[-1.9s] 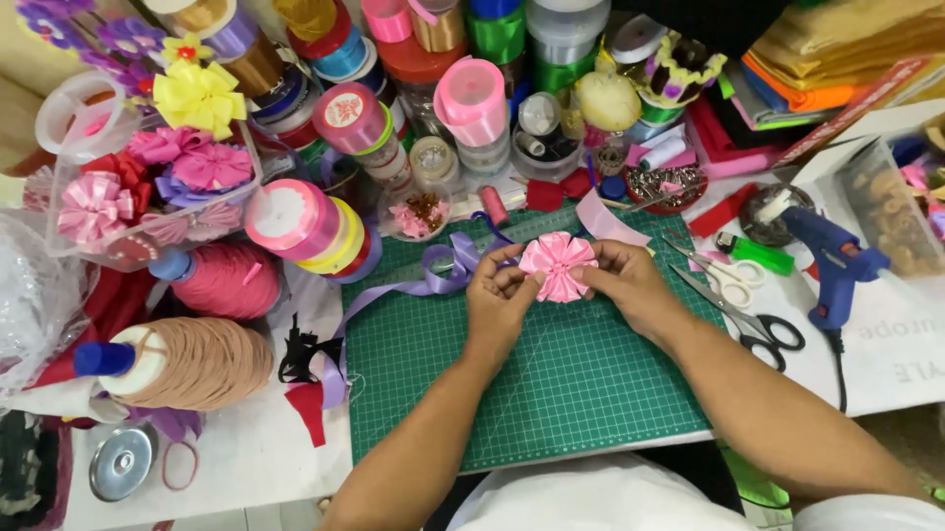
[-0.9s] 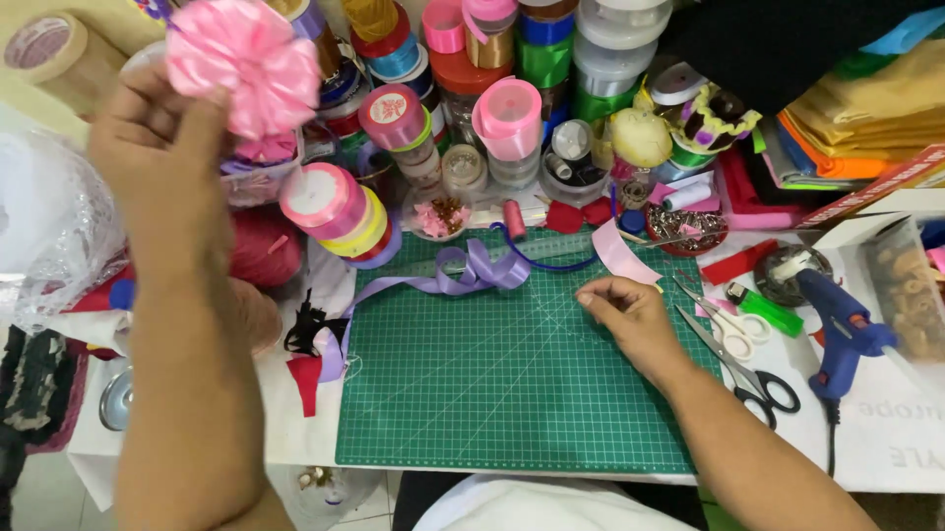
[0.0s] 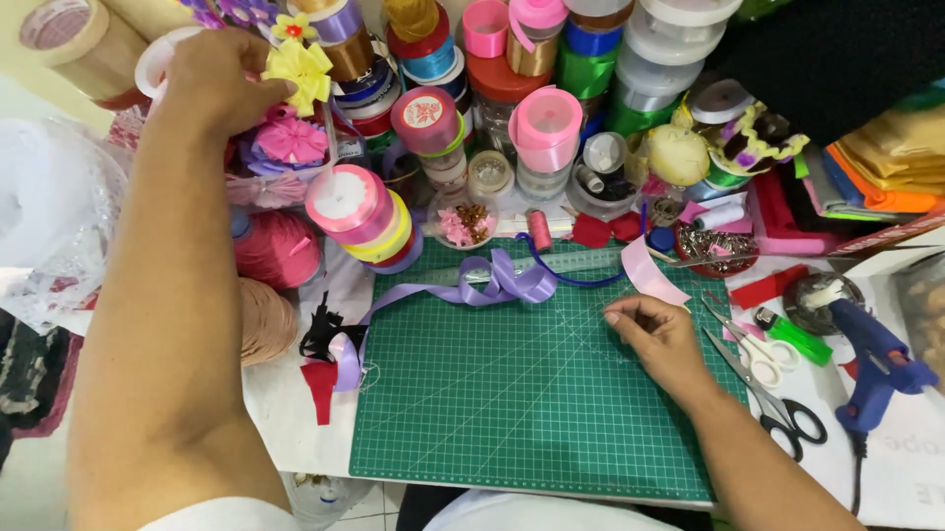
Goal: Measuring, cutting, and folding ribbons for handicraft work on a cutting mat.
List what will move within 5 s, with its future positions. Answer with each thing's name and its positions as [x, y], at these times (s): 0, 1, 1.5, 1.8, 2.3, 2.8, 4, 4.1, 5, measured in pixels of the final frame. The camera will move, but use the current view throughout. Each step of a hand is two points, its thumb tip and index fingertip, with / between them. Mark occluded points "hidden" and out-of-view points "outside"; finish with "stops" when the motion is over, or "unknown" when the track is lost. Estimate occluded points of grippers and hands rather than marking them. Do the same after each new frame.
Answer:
yellow ribbon flower: [298, 74] [612, 328] [597, 331] [586, 330] [586, 328] [588, 328] [591, 325] [588, 320] [217, 52]
left hand: [290, 89]/[260, 78] [587, 326]/[589, 345] [595, 343]/[574, 296] [583, 336]/[562, 295] [589, 339]/[564, 291] [584, 333]/[583, 336] [579, 336]/[556, 288] [575, 328]/[555, 286] [148, 37]/[170, 17]
right hand: [608, 317]/[603, 314] [650, 327]/[613, 301] [604, 330]/[609, 306] [601, 335]/[606, 307] [597, 335]/[604, 307] [616, 326]/[601, 322] [598, 326]/[601, 316] stops

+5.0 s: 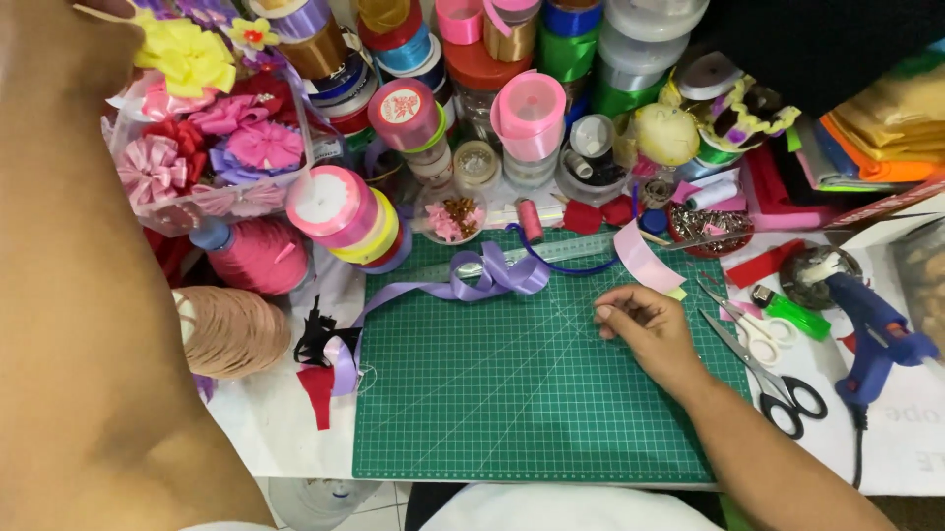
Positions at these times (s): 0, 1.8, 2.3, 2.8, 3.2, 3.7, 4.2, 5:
yellow ribbon flower: [185, 55] [254, 84] stops
long lavender ribbon: [487, 276] [487, 276] [487, 276] [487, 276] [487, 276] [487, 276] [487, 276] [513, 291]
left hand: [111, 43]/[131, 20] [558, 336]/[558, 331] [541, 322]/[541, 318] [531, 322]/[527, 319] [538, 331]/[527, 328] [543, 333]/[530, 327] [549, 336]/[533, 325] [506, 301]/[500, 288]

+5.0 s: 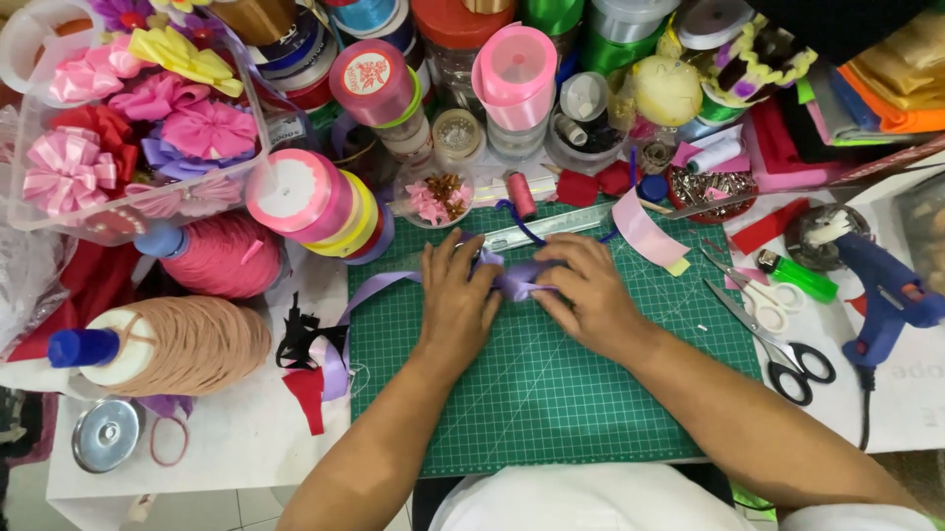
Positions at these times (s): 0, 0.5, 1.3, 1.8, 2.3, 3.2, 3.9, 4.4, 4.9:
long lavender ribbon: [511, 277] [650, 302] [618, 208] [579, 257] [590, 205] [576, 186] [520, 273] [528, 246] [526, 257]
clear plastic ruler: [561, 224] [561, 224] [561, 224] [561, 224] [561, 224] [561, 224] [561, 224] [561, 224] [558, 251]
left hand: [504, 288]/[497, 275] [553, 326]/[549, 297] [510, 139]/[526, 107] [341, 130]/[310, 121] [585, 194]/[572, 172] [448, 133]/[449, 128] [441, 271]/[449, 265] [441, 269]/[433, 248] [447, 310]/[443, 291]
right hand: [535, 286]/[539, 285] [750, 229]/[731, 228] [662, 248]/[646, 234] [774, 334]/[741, 235] [581, 238]/[585, 222] [613, 210]/[612, 217] [547, 267]/[543, 266] [556, 247]/[554, 243] [555, 246]/[553, 244]

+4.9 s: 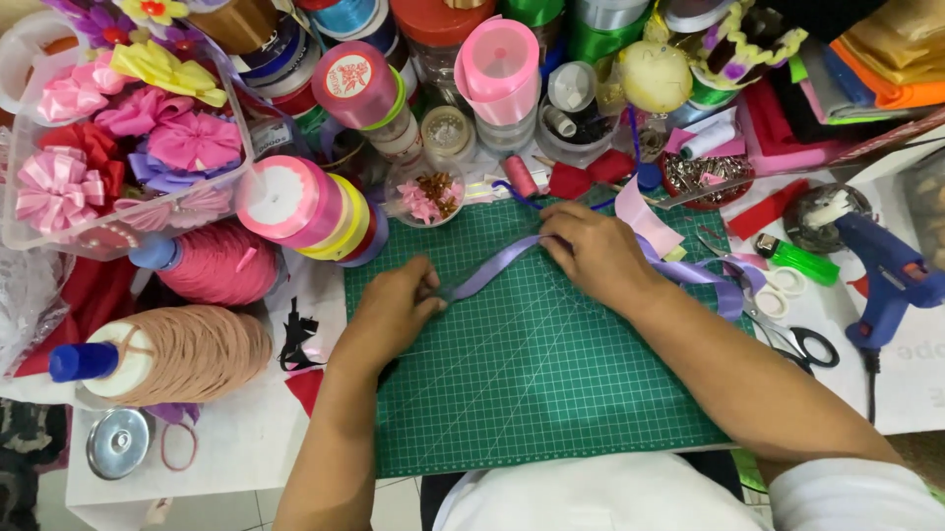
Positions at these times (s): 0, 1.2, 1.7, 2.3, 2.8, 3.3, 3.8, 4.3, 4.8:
long lavender ribbon: [517, 251] [595, 336] [584, 242] [571, 238] stops
clear plastic ruler: [543, 245] [639, 303] [645, 226] [584, 204] [566, 200] [571, 196] [572, 185] stops
left hand: [440, 307]/[435, 289] [499, 291]/[494, 249] [484, 231]/[511, 221] [521, 255]/[491, 220] [518, 247]/[495, 236] [502, 236]/[480, 238] [508, 242]/[468, 208] [499, 238]/[467, 208] [495, 237]/[464, 209]
right hand: [545, 239]/[543, 237] [589, 310]/[583, 306] [609, 254]/[616, 254] [592, 239]/[599, 237] stops

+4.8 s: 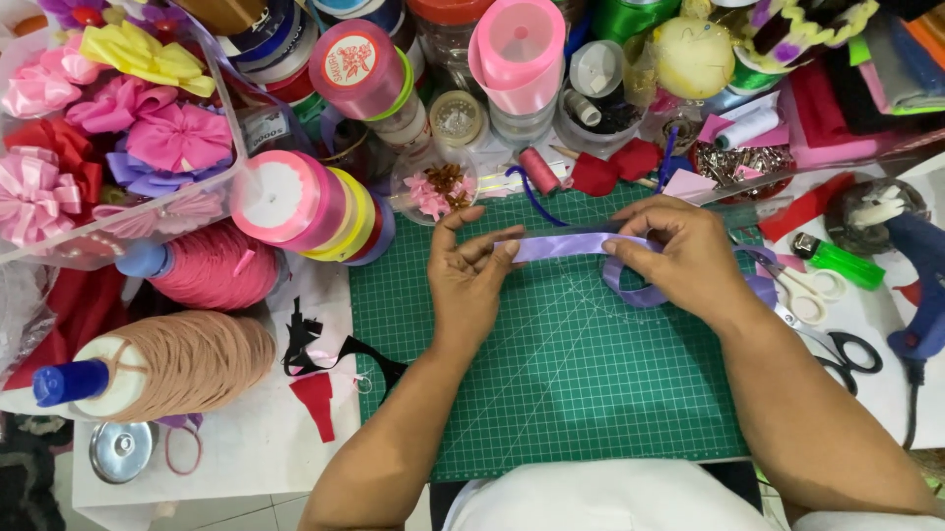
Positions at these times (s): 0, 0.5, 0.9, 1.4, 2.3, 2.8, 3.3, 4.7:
long lavender ribbon: [594, 243] [593, 244] [590, 260] [599, 249] [608, 242] [561, 312] [560, 327] [639, 281]
clear plastic ruler: [638, 218] [660, 210] [674, 199] [679, 196] [680, 200] [621, 280] [597, 340] [630, 342]
black-handled scissors: [821, 344] [821, 344] [821, 344] [821, 344] [821, 344] [821, 344] [821, 344] [865, 422]
left hand: [514, 243]/[481, 211] [509, 241]/[472, 210] [501, 239]/[462, 207] [499, 242]/[461, 211] [510, 255]/[469, 220] [453, 329]/[435, 310] [514, 333]/[514, 317] [543, 275]/[545, 284]
right hand: [614, 245]/[620, 241] [616, 238]/[620, 233] [614, 251]/[615, 251] [635, 237]/[634, 238] [650, 223]/[648, 232] [582, 299]/[580, 305] [575, 317]/[570, 322] [897, 469]/[903, 448]

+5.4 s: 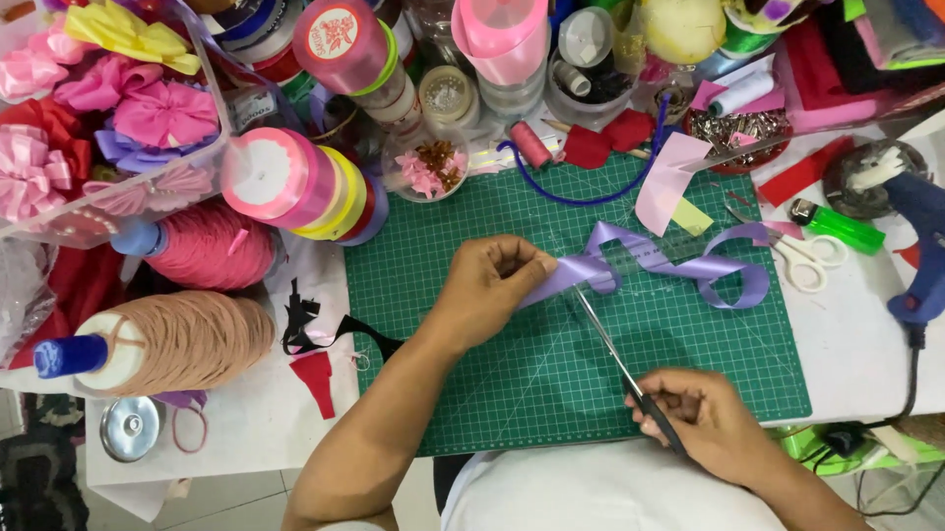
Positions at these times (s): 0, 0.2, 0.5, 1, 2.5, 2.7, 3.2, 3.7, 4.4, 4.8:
long lavender ribbon: [628, 248] [628, 249] [626, 247] [626, 245] [663, 268] [663, 268] [668, 242] [819, 303] [652, 267] [655, 264]
short lavender ribbon piece: hidden hidden hidden hidden [485, 228] [495, 201] [578, 279] [574, 252] [528, 255] [521, 254]
black-handled scissors: [628, 376] [625, 371] [619, 365] [617, 364] [606, 377] stops
blue hot glue gun: [924, 229] [924, 229] [924, 229] [924, 229] [924, 229] [924, 229] [924, 229] [924, 229] [924, 229] outside
left hand: [554, 265]/[554, 274] [555, 269]/[558, 278] [560, 270]/[559, 281] [561, 271]/[562, 281] [477, 210]/[471, 187] [488, 201]/[466, 166] [581, 254]/[577, 255] [568, 244]/[562, 251] [520, 250]/[525, 243] [510, 249]/[514, 240]
right hand: [636, 421]/[629, 407] [627, 410]/[624, 404] [620, 404]/[617, 402] [619, 403]/[621, 405] [646, 401]/[641, 378] [645, 334]/[663, 318] [681, 200]/[687, 207] [887, 261]/[891, 263] [903, 310]/outside outside

